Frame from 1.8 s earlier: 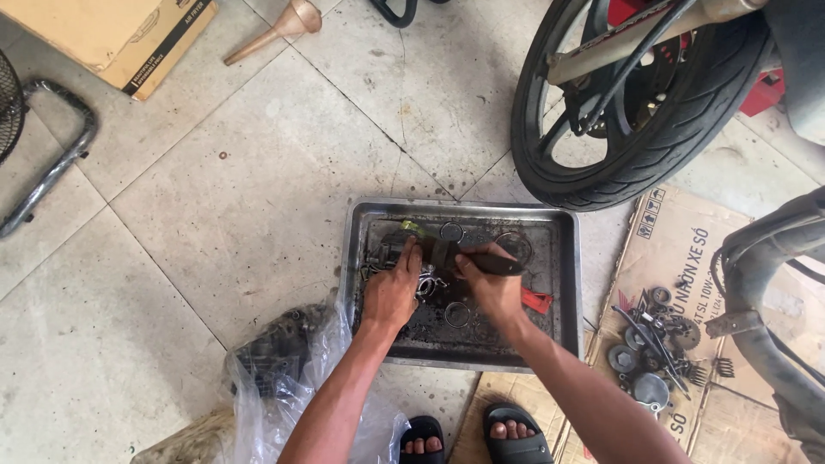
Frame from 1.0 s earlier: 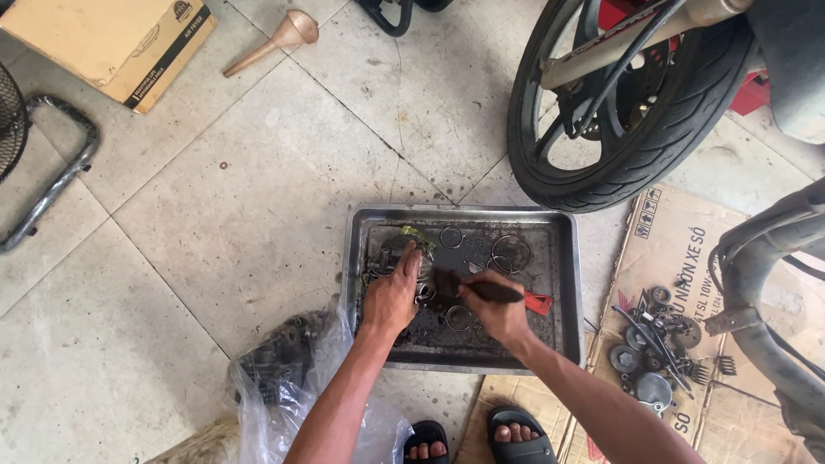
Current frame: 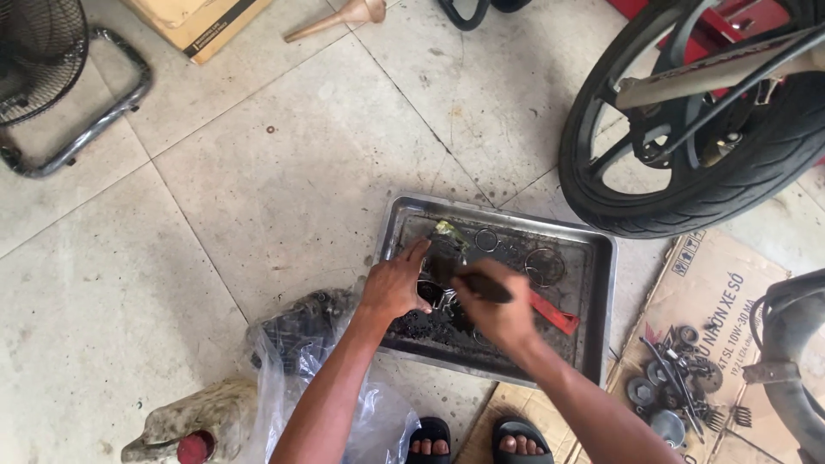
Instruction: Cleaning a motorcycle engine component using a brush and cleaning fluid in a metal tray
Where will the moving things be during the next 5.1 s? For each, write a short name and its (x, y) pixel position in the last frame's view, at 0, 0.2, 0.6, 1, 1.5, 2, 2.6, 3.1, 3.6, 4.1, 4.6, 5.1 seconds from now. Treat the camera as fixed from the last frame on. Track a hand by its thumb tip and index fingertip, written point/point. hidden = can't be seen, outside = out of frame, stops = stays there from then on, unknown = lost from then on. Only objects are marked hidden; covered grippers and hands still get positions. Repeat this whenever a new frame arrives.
dark-handled cleaning brush: (472, 280) (466, 273) (457, 276) (498, 266) (492, 303) (478, 291) (459, 278) (471, 328) (478, 346) (497, 313) (517, 272) (490, 301)
left hand: (427, 307)/(425, 239) (430, 302)/(423, 236) (432, 304)/(424, 238) (426, 302)/(433, 240) (420, 309)/(408, 246) (420, 299)/(424, 246) (422, 294)/(429, 240) (419, 296)/(422, 241) (421, 296)/(427, 241) (418, 296)/(430, 246) (437, 301)/(424, 246) (430, 281)/(412, 246)
right hand: (457, 288)/(457, 278) (451, 284)/(453, 274) (445, 283)/(444, 272) (482, 278)/(485, 267) (487, 308)/(487, 297) (460, 300)/(461, 290) (450, 288)/(448, 278) (463, 315)/(465, 313) (472, 340)/(476, 340) (486, 322)/(487, 313) (496, 269)/(503, 266) (483, 319)/(477, 310)

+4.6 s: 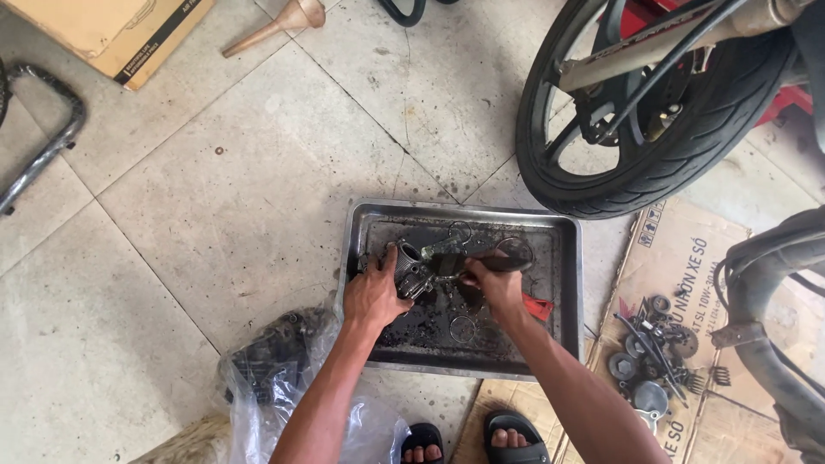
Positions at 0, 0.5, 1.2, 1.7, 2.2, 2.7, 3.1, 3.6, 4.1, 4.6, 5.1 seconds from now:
dark-handled cleaning brush: (485, 264) (462, 297) (424, 267) (398, 264) (411, 270) (433, 275) (410, 252) (424, 250) (391, 280) (405, 307) (473, 279)
finned metal engine cylinder: (409, 272) (404, 284) (387, 276) (384, 280) (385, 274) (390, 273) stops
left hand: (408, 303)/(389, 249) (397, 285)/(377, 251) (387, 309)/(374, 242) (376, 310)/(377, 248) (383, 309)/(373, 248) (388, 307)/(374, 247) (389, 308)/(373, 248) (389, 307)/(376, 246) (390, 309)/(379, 246) (388, 310)/(379, 248) (371, 303)/(379, 245)
right hand: (464, 264)/(470, 260) (457, 315)/(450, 307) (407, 278)/(409, 267) (386, 281)/(388, 280) (396, 284)/(394, 276) (421, 267)/(424, 265) (399, 267)/(397, 264) (404, 268)/(406, 263) (392, 290)/(391, 286) (403, 304)/(403, 300) (457, 286)/(461, 273)

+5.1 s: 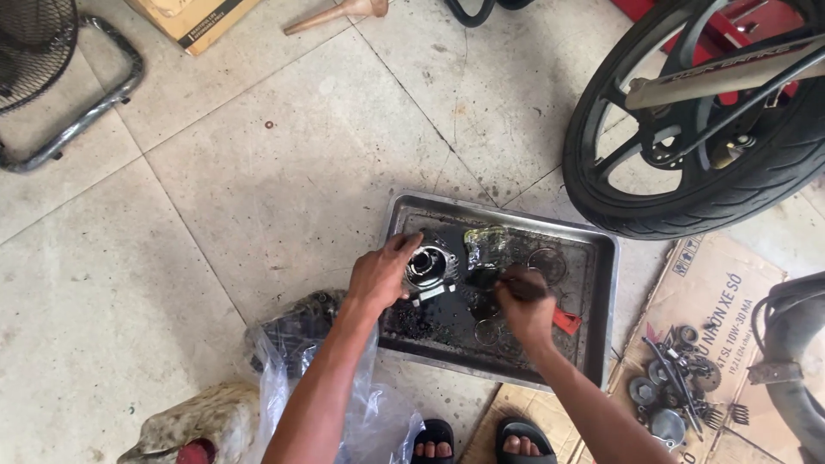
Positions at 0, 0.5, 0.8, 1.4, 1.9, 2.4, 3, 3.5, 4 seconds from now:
dark-handled cleaning brush: (509, 284) (490, 296) (480, 299) (522, 281) (489, 288) (497, 284) (519, 274) (518, 302) (561, 290)
finned metal engine cylinder: (429, 268) (424, 256) (431, 264) (460, 271) (461, 272) (467, 273) (460, 266) (468, 273) (491, 291)
left hand: (404, 293)/(420, 237) (426, 292)/(394, 236) (423, 300)/(407, 239) (444, 303)/(444, 241) (446, 299)/(447, 238) (448, 303)/(455, 243) (434, 303)/(443, 236) (457, 312)/(463, 242) (471, 319)/(486, 259)
right hand: (492, 288)/(499, 276) (478, 308)/(474, 294) (476, 310)/(475, 294) (509, 299)/(501, 280) (482, 298)/(474, 285) (492, 298)/(483, 283) (515, 288)/(514, 272) (516, 319)/(515, 302) (536, 304)/(539, 290)

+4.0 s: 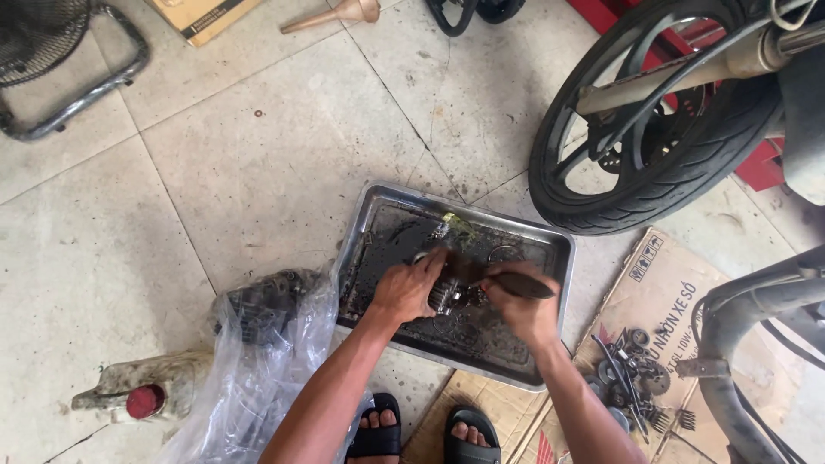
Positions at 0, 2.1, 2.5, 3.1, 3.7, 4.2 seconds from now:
dark-handled cleaning brush: (508, 281) (498, 342) stops
finned metal engine cylinder: (447, 284) (433, 292) (450, 341) (424, 297) (436, 284) (431, 293)
clear plastic bottle with red cap: hidden hidden outside (589, 320) (587, 307) (578, 309)
left hand: (428, 311)/(443, 253) (431, 284)/(392, 258) (449, 308)/(392, 294) (422, 282)/(394, 277) (426, 268)/(413, 268) (403, 255)/(400, 260)

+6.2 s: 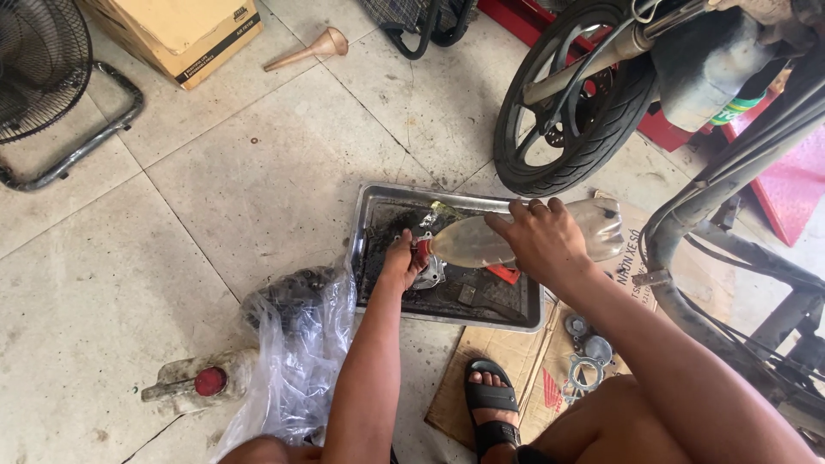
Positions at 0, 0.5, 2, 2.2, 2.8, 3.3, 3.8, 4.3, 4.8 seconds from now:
clear plastic bottle with red cap: (522, 236) (526, 229) (533, 230) (536, 229) (544, 229) (517, 204) (559, 215) (540, 253) (540, 253)
small metal engine part: (414, 256) (403, 242) (418, 246) (421, 239) (421, 245) (407, 233) (547, 320) hidden hidden
left hand: (403, 230)/(414, 240) (412, 236)/(414, 236) (419, 230)/(420, 245) (424, 230)/(429, 230) (425, 246)/(425, 228) (422, 234)/(419, 229) (546, 329)/(545, 309) (422, 267)/(394, 237) (416, 294)/(424, 233)
right hand: (529, 250)/(497, 219) (529, 245)/(497, 214) (537, 231)/(509, 215) (540, 229)/(512, 212) (545, 227)/(516, 214) (534, 255)/(549, 194) (559, 256)/(582, 199) (538, 283)/(514, 228) (534, 281)/(521, 240)

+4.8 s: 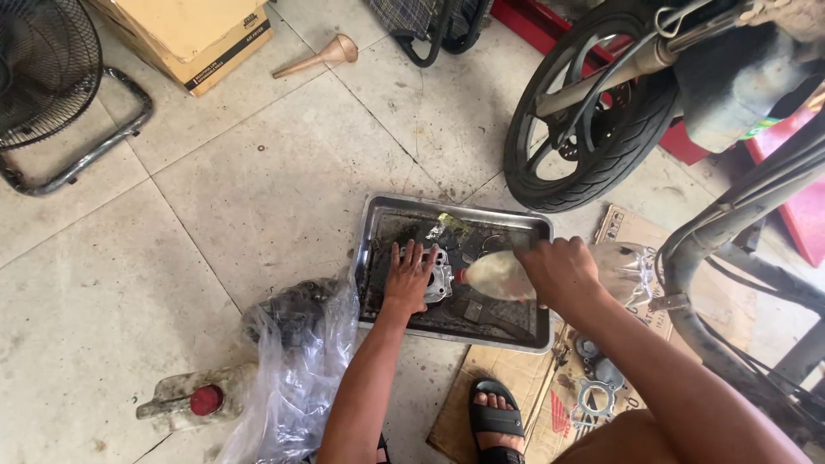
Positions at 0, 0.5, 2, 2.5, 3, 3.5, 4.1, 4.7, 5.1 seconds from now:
finned metal engine cylinder: (429, 275) (442, 282) (487, 289) (480, 288) (461, 283) (470, 285) (460, 273) (443, 264) (454, 276)
clear plastic bottle with red cap: (554, 275) (549, 267) (651, 194) (665, 191) (637, 199) (695, 203) (663, 218) (665, 216) (659, 213)
left hand: (423, 309)/(433, 247) (466, 297)/(448, 236) (503, 290)/(457, 214) (502, 289)/(448, 210) (500, 287)/(441, 211) (489, 282)/(458, 221) (476, 277)/(448, 221) (459, 255)/(414, 215) (452, 252)/(421, 226)
right hand: (547, 303)/(534, 261) (552, 287)/(527, 244) (551, 247)/(621, 185) (561, 242)/(633, 181) (545, 254)/(610, 189) (585, 257)/(659, 196) (562, 265)/(625, 206) (558, 263)/(620, 211) (557, 260)/(614, 209)

